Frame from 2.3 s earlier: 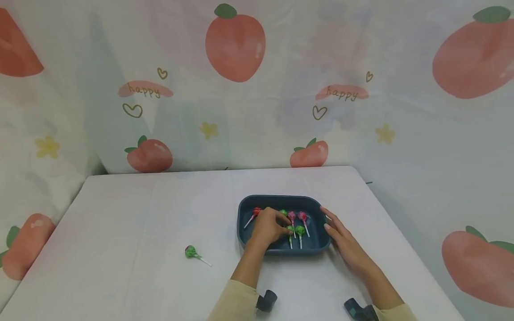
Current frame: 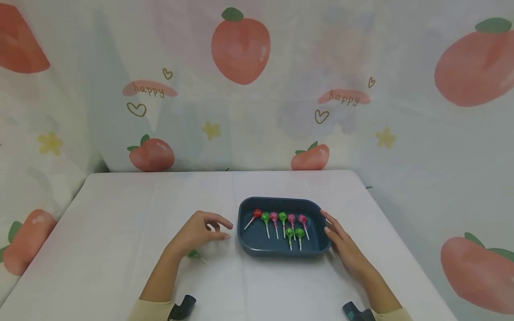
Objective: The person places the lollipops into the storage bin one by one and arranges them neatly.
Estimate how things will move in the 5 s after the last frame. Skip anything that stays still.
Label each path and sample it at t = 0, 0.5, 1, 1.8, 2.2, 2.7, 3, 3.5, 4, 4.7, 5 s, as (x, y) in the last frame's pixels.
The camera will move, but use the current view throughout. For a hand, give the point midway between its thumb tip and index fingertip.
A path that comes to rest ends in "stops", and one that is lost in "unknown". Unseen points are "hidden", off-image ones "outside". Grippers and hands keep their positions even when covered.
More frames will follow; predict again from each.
green lollipop with white stick: (195, 255) (195, 255) (194, 255) (194, 254) (193, 250) (200, 239) (205, 235) (220, 226) (241, 221) (266, 225) (272, 226)
left hand: (240, 231) (207, 244) (202, 251) (204, 251) (204, 247) (211, 235) (216, 230) (231, 222) (251, 217) (275, 221) (282, 221)

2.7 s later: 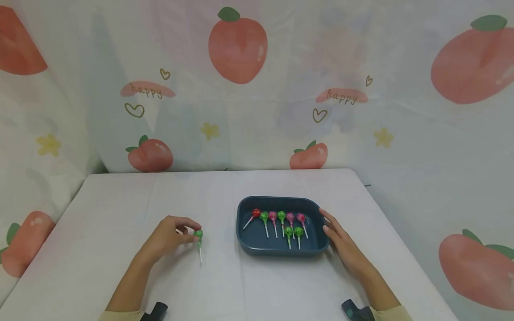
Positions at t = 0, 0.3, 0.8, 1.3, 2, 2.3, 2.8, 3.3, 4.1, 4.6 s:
green lollipop with white stick: (199, 239) (204, 234) (219, 226) (240, 221) (265, 225) (271, 226) (277, 227) (280, 230) (280, 235) (281, 235)
left hand: (210, 234) (215, 230) (230, 221) (250, 216) (274, 220) (281, 220) (287, 221) (290, 225) (290, 229) (291, 230)

